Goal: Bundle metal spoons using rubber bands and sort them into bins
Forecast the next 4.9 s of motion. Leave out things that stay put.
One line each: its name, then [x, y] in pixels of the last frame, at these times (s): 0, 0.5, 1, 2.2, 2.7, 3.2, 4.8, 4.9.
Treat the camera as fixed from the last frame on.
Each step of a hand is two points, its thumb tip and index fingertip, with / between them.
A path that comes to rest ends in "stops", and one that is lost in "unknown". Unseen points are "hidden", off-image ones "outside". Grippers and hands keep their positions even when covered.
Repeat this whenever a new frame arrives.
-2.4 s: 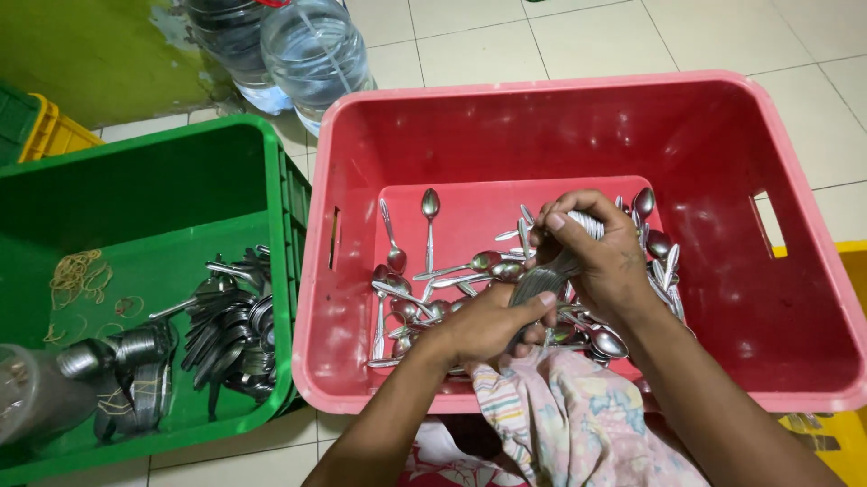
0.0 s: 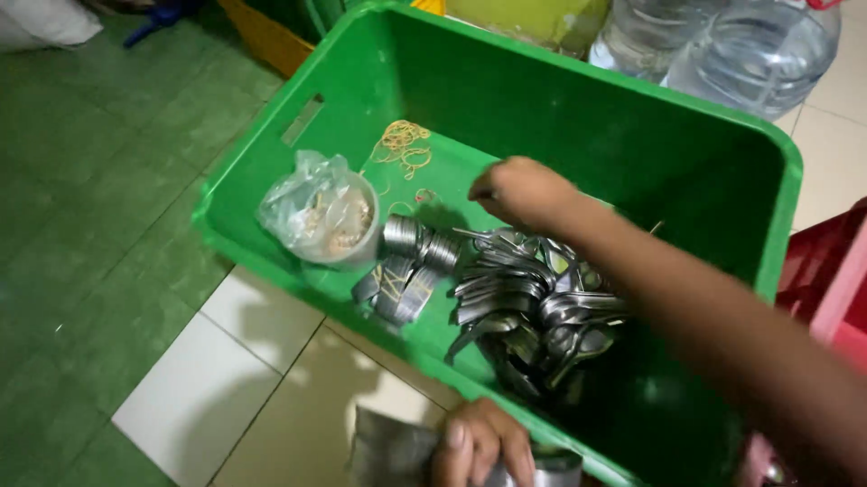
bundle of nested metal spoons: [461, 460] [452, 407] [444, 352] outside outside outside outside outside
tan rubber band: [424, 198] [429, 175] hidden hidden hidden hidden outside outside
right hand: [485, 202]/[477, 199] [445, 190]/[446, 196] [498, 138]/[495, 140] unknown

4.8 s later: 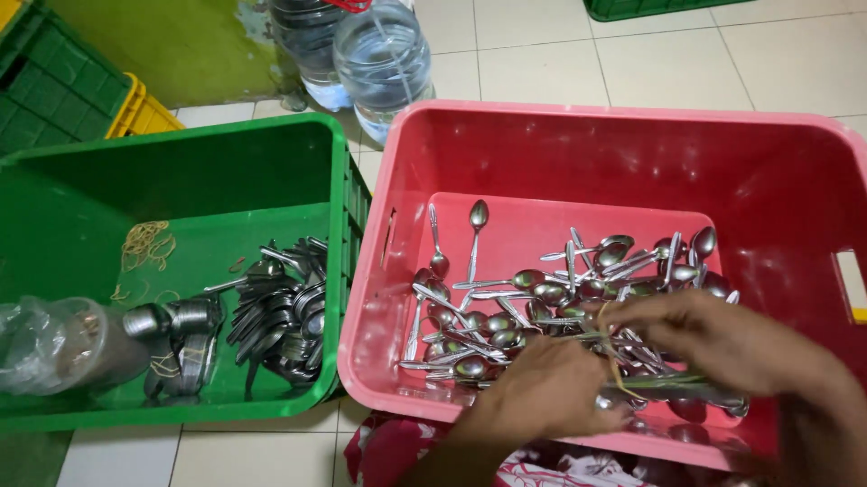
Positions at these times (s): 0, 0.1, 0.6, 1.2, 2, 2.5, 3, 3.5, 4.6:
bundle of nested metal spoons: [630, 384] [632, 379] [601, 304] [622, 339] [566, 282] [604, 360] [565, 299] [609, 325] [616, 357]
tan rubber band: [612, 352] [627, 347] [596, 345] [720, 301] [593, 298] [657, 320] [585, 348] [592, 328] [600, 354]
left hand: [620, 410]/[586, 390] [638, 403]/[602, 389] [588, 325]/[572, 363] [624, 355]/[570, 376] [528, 262]/[576, 301] [630, 369]/[565, 386] [539, 295]/[526, 346] [591, 341]/[548, 367] [529, 369]/[503, 278]
right hand: [649, 338]/[607, 333] [671, 325]/[628, 326] [692, 378]/[667, 409] [691, 362]/[715, 227] [809, 379]/[799, 368] [648, 334]/[628, 281] [727, 461]/[676, 470] [733, 313]/[718, 244] [616, 378]/[598, 348]

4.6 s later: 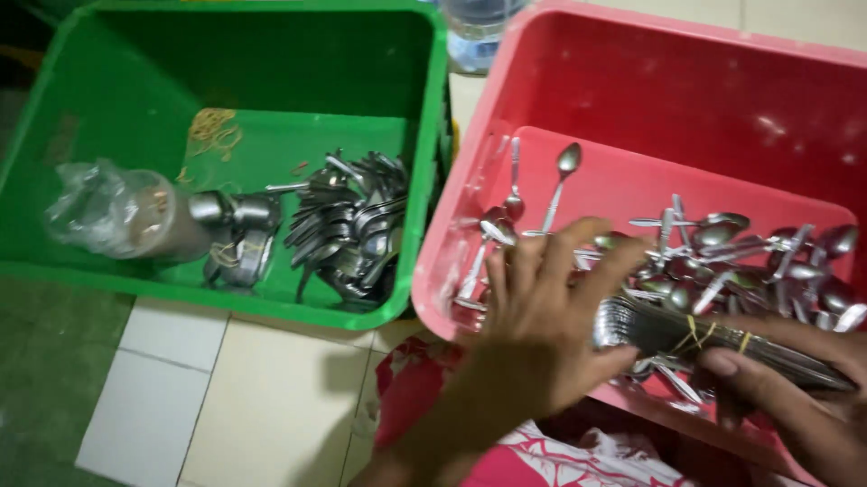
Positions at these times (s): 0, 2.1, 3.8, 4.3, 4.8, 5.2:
bundle of nested metal spoons: [707, 341] [309, 132] stops
handful of stacked metal spoons: hidden hidden hidden hidden [635, 226] [796, 159]
metal spoon: [559, 184] [559, 184] [559, 184] [559, 184] [559, 184] [597, 169]
left hand: [626, 337]/[630, 228] [261, 179]/[236, 181] [255, 211]/[243, 167] [476, 137]/[482, 89] [558, 181]/[544, 167] [554, 209]/[546, 201]

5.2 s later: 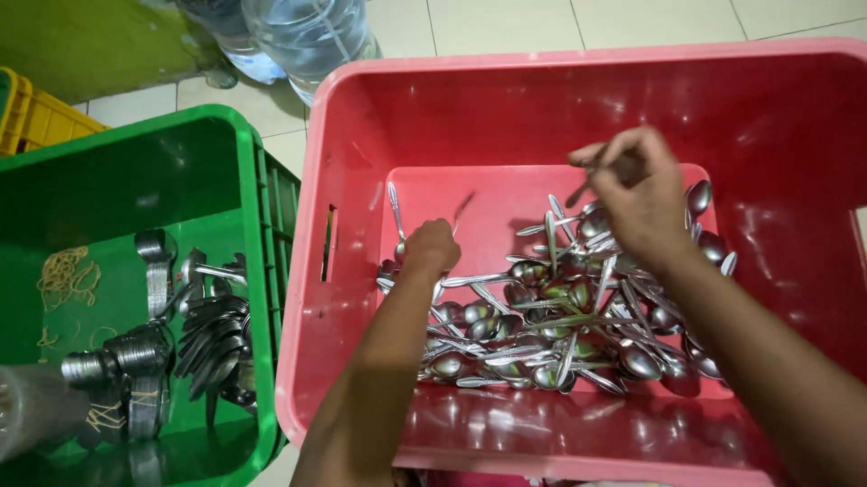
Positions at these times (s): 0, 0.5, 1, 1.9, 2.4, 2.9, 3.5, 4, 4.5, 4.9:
handful of stacked metal spoons: [603, 173] [648, 212] [665, 219] [732, 171] [675, 202] [594, 277] [641, 244] [645, 217] [657, 203] [661, 212]
metal spoon: [457, 216] [645, 239] hidden hidden hidden hidden hidden hidden hidden hidden
metal spoon: [398, 223] [398, 223] [396, 208] [719, 166] hidden hidden hidden hidden hidden hidden
left hand: [451, 249]/[443, 243] [608, 253]/[606, 244] [396, 252]/[407, 218] [402, 263]/[415, 240] [427, 210]/[428, 215] [562, 214]/[554, 207] [449, 249]/[461, 228] [564, 221]/[556, 224] [521, 257]/[511, 254] [514, 242]/[496, 248]
right hand: [588, 176]/[601, 164] [645, 142]/[638, 143] [646, 164]/[639, 155] [758, 115]/[772, 108] [628, 186]/[631, 166] [572, 240]/[558, 233] [613, 198]/[607, 199] [600, 193]/[614, 153] [667, 151]/[660, 138] [610, 193]/[614, 176]

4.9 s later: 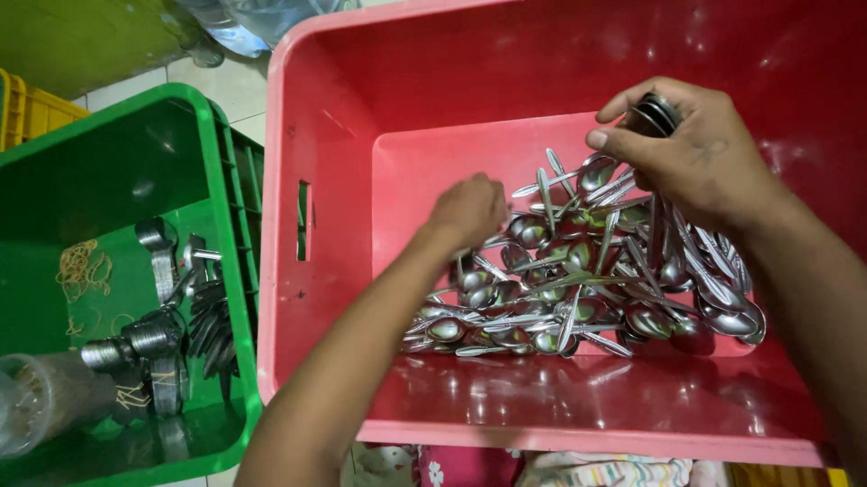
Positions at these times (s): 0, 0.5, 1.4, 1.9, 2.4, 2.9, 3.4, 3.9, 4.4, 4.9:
handful of stacked metal spoons: [657, 162] [678, 128] [627, 158] [657, 150] [592, 189] [627, 188] [617, 162] [635, 158] [630, 158] [647, 156]
left hand: [509, 209]/[491, 217] [530, 139]/[535, 135] [534, 173]/[528, 168] [512, 251]/[503, 234] [509, 181]/[509, 180] [463, 223]/[474, 198] [504, 182]/[495, 177] [495, 241]/[490, 220] [547, 172]/[543, 172] [480, 253]/[491, 246]
right hand: [600, 146]/[605, 126] [673, 72]/[694, 41] [577, 149]/[585, 116] [649, 109]/[644, 86] [556, 202]/[552, 163] [591, 165]/[582, 153] [575, 138]/[586, 110] [621, 113]/[612, 91] [579, 137]/[599, 99] [624, 124]/[631, 109]

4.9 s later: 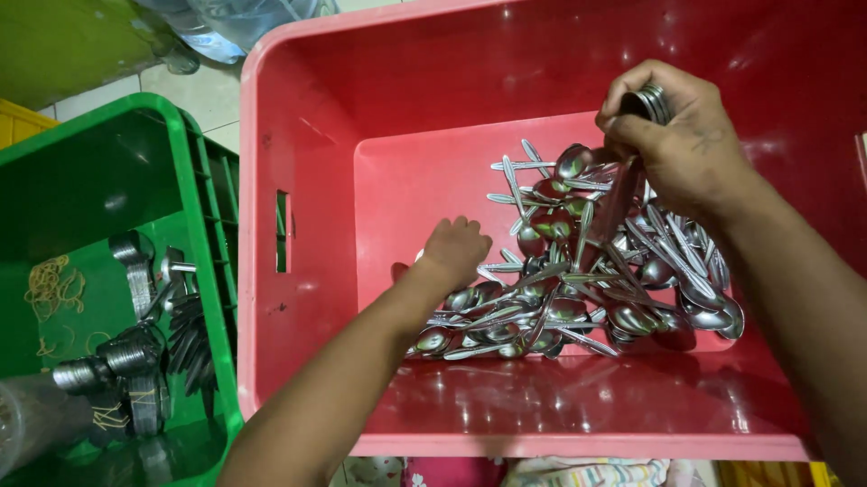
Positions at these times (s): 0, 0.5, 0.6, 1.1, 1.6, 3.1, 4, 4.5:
handful of stacked metal spoons: [627, 160] [632, 168] [623, 172] [640, 152] [607, 176] [592, 188] [581, 206] [606, 178]
left hand: [467, 258]/[479, 250] [450, 208]/[449, 208] [476, 188]/[462, 187] [460, 221]/[439, 223] [477, 236]/[462, 244] [488, 188]/[488, 172] [533, 184]/[537, 208] [449, 296]/[452, 289]
right hand: [604, 127]/[610, 113] [575, 138]/[590, 131] [579, 124]/[599, 128] [659, 99]/[659, 67] [566, 146]/[577, 135] [568, 164]/[565, 138] [543, 200]/[553, 172] [586, 148]/[567, 114]

